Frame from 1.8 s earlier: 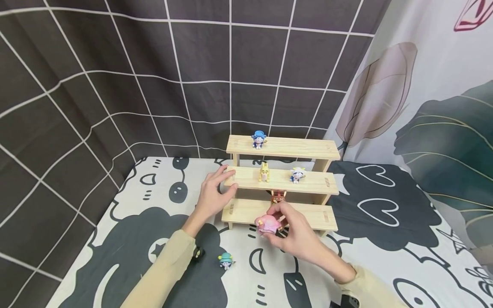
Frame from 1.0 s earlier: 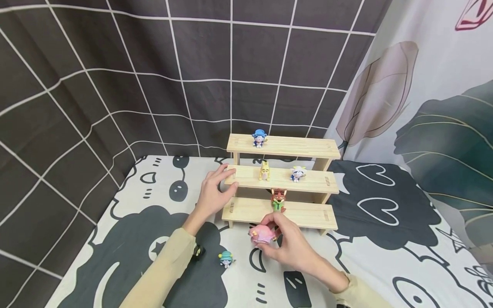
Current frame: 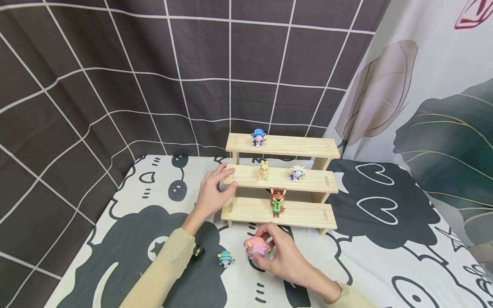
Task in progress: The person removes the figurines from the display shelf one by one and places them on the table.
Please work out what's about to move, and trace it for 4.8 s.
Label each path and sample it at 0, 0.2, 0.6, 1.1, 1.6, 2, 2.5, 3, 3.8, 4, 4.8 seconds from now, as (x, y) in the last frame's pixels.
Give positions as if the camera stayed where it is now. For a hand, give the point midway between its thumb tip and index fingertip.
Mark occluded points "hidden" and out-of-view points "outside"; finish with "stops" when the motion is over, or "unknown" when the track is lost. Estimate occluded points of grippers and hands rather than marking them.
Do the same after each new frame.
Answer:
pink figurine: (257, 246) (256, 248) (253, 252) (251, 253) (251, 254) stops
right hand: (257, 249) (256, 252) (254, 256) (253, 257) (251, 258) (250, 261) (250, 261) (250, 262) (253, 262) (259, 253) (276, 204)

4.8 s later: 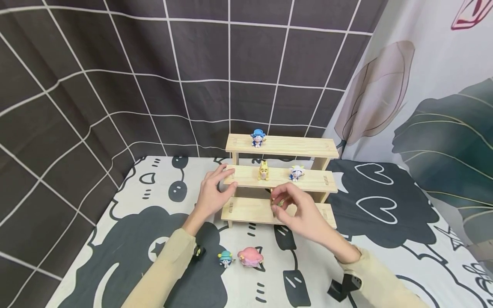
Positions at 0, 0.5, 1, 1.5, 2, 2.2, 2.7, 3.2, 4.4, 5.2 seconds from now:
right hand: (276, 204) (281, 172) (281, 155) (279, 149) (276, 144) (276, 141) (272, 137) (268, 135) (262, 136) (261, 136)

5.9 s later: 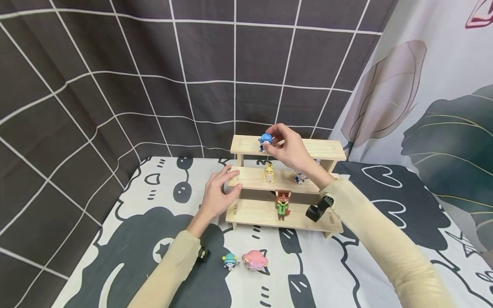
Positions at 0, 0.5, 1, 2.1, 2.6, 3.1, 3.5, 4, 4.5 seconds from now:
blue-hatted figurine: (265, 142) (267, 146) (270, 152) (275, 169) (275, 179) (279, 188) (281, 197) (283, 208) (285, 218)
right hand: (269, 140) (270, 145) (273, 151) (279, 170) (280, 180) (282, 188) (284, 198) (286, 210) (289, 219)

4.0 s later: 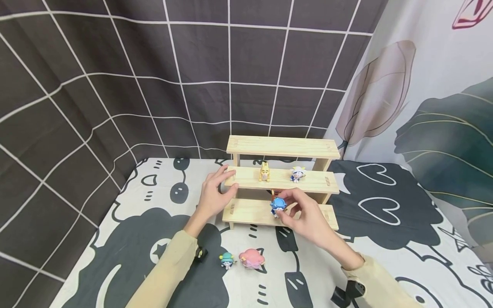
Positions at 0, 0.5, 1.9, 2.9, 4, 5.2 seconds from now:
blue-hatted figurine: (278, 206) (281, 216) (281, 237) (276, 254) (274, 258) (275, 258)
right hand: (282, 208) (284, 217) (284, 239) (277, 257) (276, 262) (293, 237)

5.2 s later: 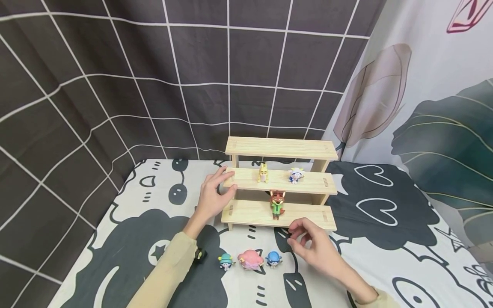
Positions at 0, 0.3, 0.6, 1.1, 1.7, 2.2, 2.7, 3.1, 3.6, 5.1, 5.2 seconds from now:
right hand: (292, 238) (296, 230) (300, 223) (305, 211) (310, 198) (312, 189) (312, 182) (311, 178) (309, 175) (300, 174) (300, 174)

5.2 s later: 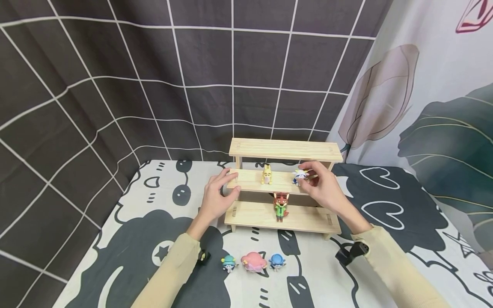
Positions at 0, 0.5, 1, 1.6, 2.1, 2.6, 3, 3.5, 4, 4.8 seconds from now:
white and purple figurine: (300, 176) (300, 178) (301, 180) (302, 184) (302, 188) (302, 194) (300, 199) (299, 207) (299, 215) (299, 225)
right hand: (304, 176) (304, 177) (305, 179) (307, 185) (306, 189) (306, 196) (304, 201) (303, 208) (302, 216) (303, 227)

